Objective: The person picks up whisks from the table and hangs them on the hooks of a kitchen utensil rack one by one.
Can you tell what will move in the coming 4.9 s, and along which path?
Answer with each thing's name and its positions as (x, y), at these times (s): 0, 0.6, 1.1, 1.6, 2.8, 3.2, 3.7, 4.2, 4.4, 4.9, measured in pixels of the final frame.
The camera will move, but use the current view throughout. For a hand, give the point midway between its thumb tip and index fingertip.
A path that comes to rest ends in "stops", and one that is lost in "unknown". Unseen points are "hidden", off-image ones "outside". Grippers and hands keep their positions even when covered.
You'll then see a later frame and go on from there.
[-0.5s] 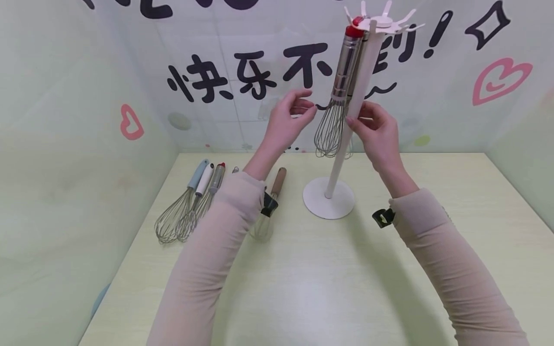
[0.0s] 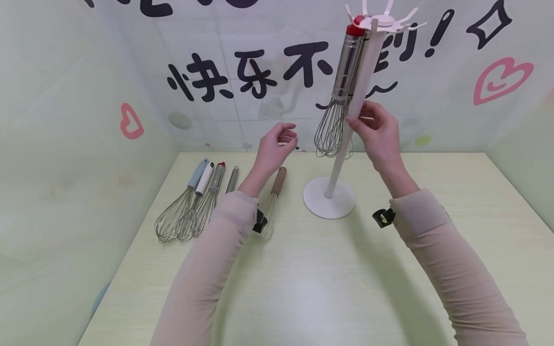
left hand: (290, 132) (278, 156) (268, 169) (268, 178) (273, 184) (277, 185) (276, 185) (273, 183) (270, 179) (270, 172)

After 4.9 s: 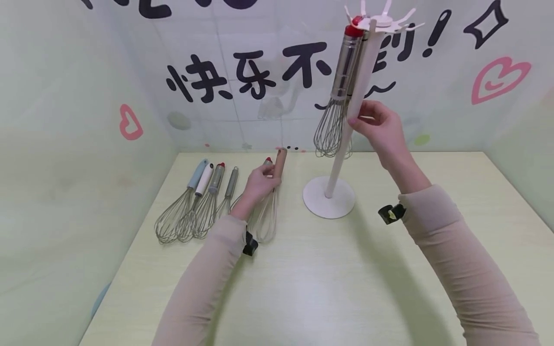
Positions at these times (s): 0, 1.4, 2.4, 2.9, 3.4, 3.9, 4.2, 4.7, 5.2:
brown-handled whisk: (273, 193) (271, 163) (276, 145) (280, 134) (281, 119) (284, 108) (288, 100) (293, 89) (297, 88)
left hand: (269, 172) (266, 142) (270, 125) (274, 114) (276, 99) (280, 86) (284, 78) (290, 66) (294, 66)
right hand: (343, 114) (345, 104) (343, 104) (336, 105) (332, 105) stops

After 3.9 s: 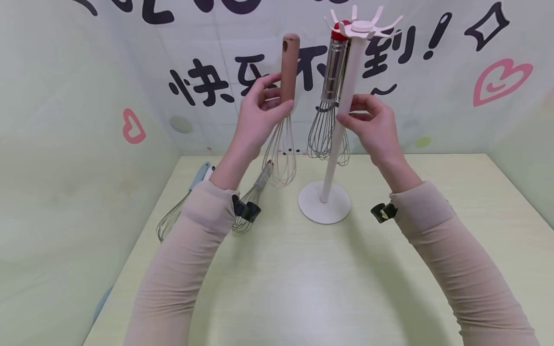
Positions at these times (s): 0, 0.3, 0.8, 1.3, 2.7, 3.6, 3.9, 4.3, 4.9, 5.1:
brown-handled whisk: (285, 111) (288, 103) (293, 92) (297, 91) (308, 92) stops
left hand: (281, 90) (284, 81) (291, 70) (295, 69) (309, 71) (308, 74) (305, 76) (297, 81) (264, 97) (257, 107)

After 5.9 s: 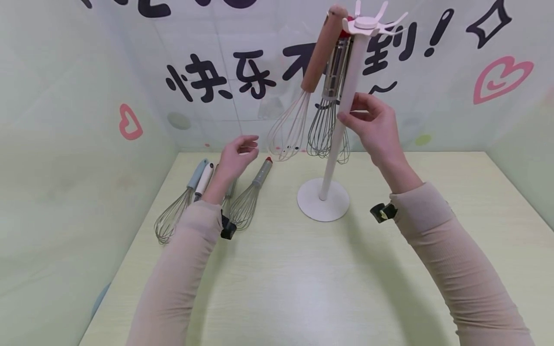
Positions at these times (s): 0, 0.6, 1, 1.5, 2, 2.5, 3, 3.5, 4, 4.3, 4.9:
red-capped steel whisk: (253, 190) (253, 190) (253, 190) (253, 190) (251, 190) (251, 189) (251, 189) (252, 189) (252, 190) (251, 189) (246, 177)
left hand: (250, 144) (248, 164) (248, 168) (249, 171) (254, 173) (254, 176) (254, 177) (252, 179) (252, 179) (250, 177) (241, 162)

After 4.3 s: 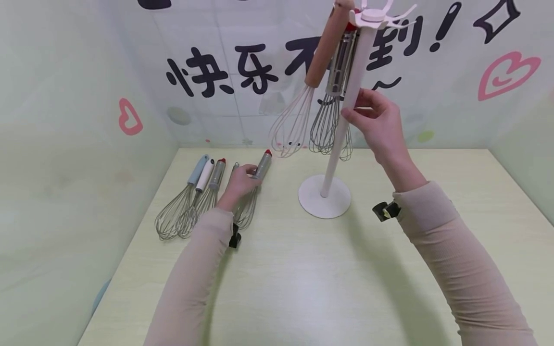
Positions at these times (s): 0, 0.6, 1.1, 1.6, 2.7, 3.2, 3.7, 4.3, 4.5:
white utensil rack: (347, 109) (347, 108) (347, 109) (347, 109) (347, 109) (347, 109) (344, 110) (336, 110) (332, 110)
red-capped steel whisk: (254, 186) (248, 174) (242, 158) (238, 137) (243, 117) (242, 117) (244, 111) (246, 105) (246, 103)
left hand: (251, 174) (243, 159) (234, 142) (229, 123) (235, 107) (234, 107) (236, 102) (237, 98) (239, 97)
right hand: (337, 103) (337, 103) (336, 103) (337, 103) (340, 101) (338, 101) (336, 101) (327, 101) (324, 102)

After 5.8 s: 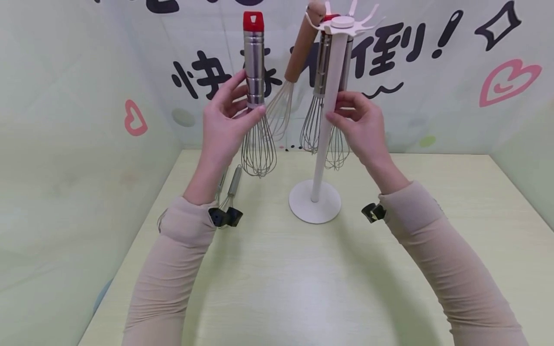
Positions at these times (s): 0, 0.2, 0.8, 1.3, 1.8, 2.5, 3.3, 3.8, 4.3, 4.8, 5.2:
red-capped steel whisk: (256, 96) (257, 94) (260, 93) (266, 90) (270, 90) (264, 92) (259, 91) (263, 94) (276, 101) (288, 103) (293, 103)
left hand: (248, 90) (250, 89) (253, 84) (262, 82) (266, 80) (261, 82) (257, 80) (263, 85) (273, 93) (283, 104) (285, 112)

